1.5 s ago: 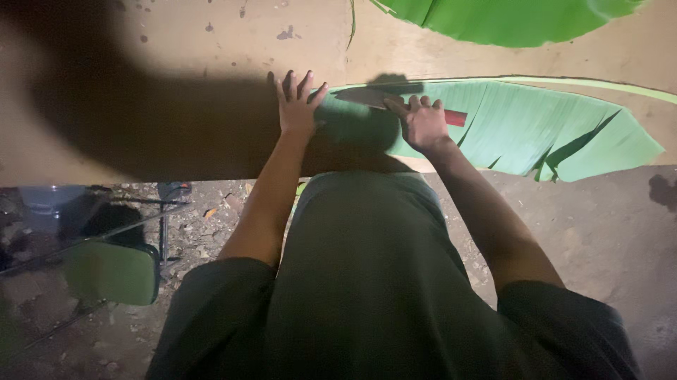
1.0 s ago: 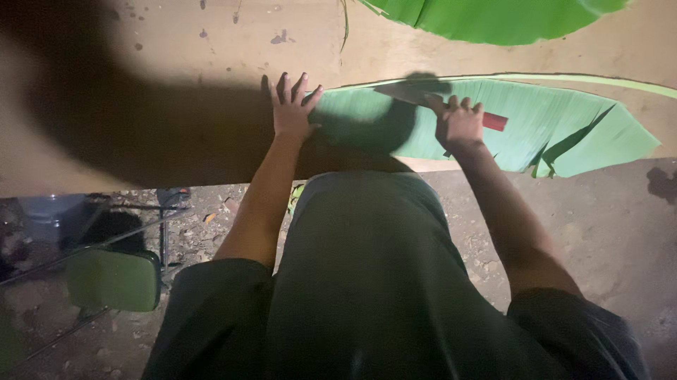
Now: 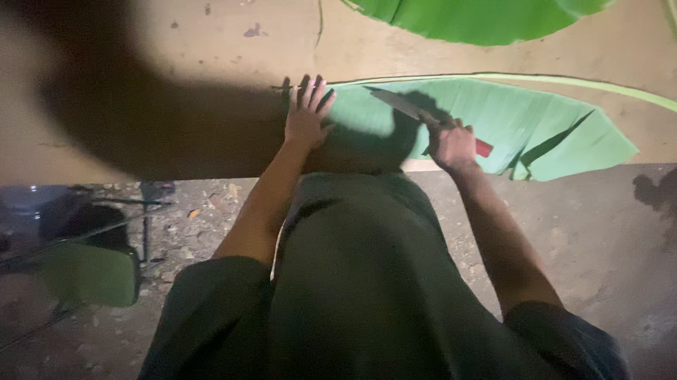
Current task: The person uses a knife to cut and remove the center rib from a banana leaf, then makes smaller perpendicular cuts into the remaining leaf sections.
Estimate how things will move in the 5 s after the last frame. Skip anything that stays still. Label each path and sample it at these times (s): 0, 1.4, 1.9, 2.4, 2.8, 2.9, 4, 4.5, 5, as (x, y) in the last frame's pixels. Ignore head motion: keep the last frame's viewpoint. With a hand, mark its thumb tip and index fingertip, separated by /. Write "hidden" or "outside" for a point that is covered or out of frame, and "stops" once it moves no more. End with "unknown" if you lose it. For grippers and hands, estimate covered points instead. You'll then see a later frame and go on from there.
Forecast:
red-handled knife: (426, 118) (424, 126) (423, 123) (410, 114) (406, 108) (401, 105) (446, 104) (419, 107) (401, 101)
pale green banana leaf half: (480, 123) (476, 113) (465, 118) (467, 122) (462, 129) stops
long thin banana leaf rib: (529, 77) (569, 59) (540, 72) (535, 75) (539, 83) stops
left hand: (337, 128)/(334, 90) (361, 84)/(364, 78) (328, 85)/(328, 82) (334, 100)/(333, 87) (338, 116)/(340, 82) (333, 119)/(338, 84) stops
right hand: (434, 131)/(420, 108) (432, 137)/(423, 118) (429, 134)/(419, 115) (419, 134)/(402, 105) (419, 120)/(396, 98) (417, 120)/(393, 98) (453, 119)/(439, 92) (431, 123)/(411, 99) (414, 113)/(393, 91)

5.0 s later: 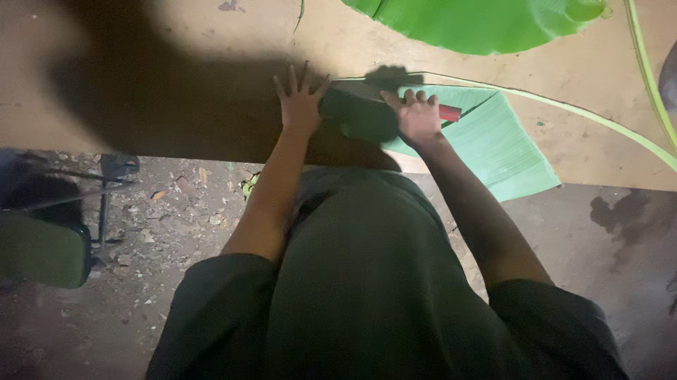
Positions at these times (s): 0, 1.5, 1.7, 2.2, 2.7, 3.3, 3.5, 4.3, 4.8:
red-handled knife: (394, 99) (385, 97) (385, 98) (374, 100) (366, 99) (375, 101) (380, 106) (387, 100) (372, 85)
pale green banana leaf half: (453, 131) (453, 131) (453, 131) (445, 129) (428, 128) (407, 130) (406, 127) (396, 130) (396, 130)
left hand: (325, 117)/(330, 76) (327, 119)/(328, 80) (325, 118)/(331, 76) (326, 113)/(331, 78) (328, 97)/(332, 73) (333, 98)/(329, 78) (329, 89)/(329, 67) (343, 99)/(320, 75) (323, 97)/(316, 89)
right hand: (406, 112)/(386, 89) (403, 115)/(385, 88) (401, 121)/(383, 89) (388, 131)/(378, 89) (375, 130)/(373, 94) (389, 129)/(379, 95) (390, 136)/(382, 101) (395, 125)/(388, 89) (383, 110)/(374, 70)

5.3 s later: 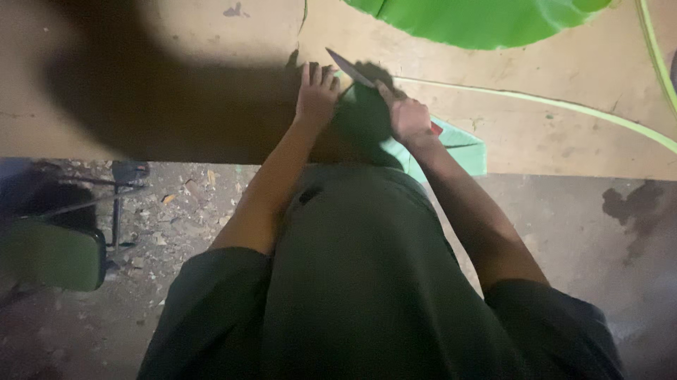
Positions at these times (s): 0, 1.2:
red-handled knife: (381, 90) (396, 80)
left hand: (338, 90)/(336, 75) (342, 104)/(320, 88)
right hand: (398, 114)/(378, 77) (406, 103)/(402, 76)

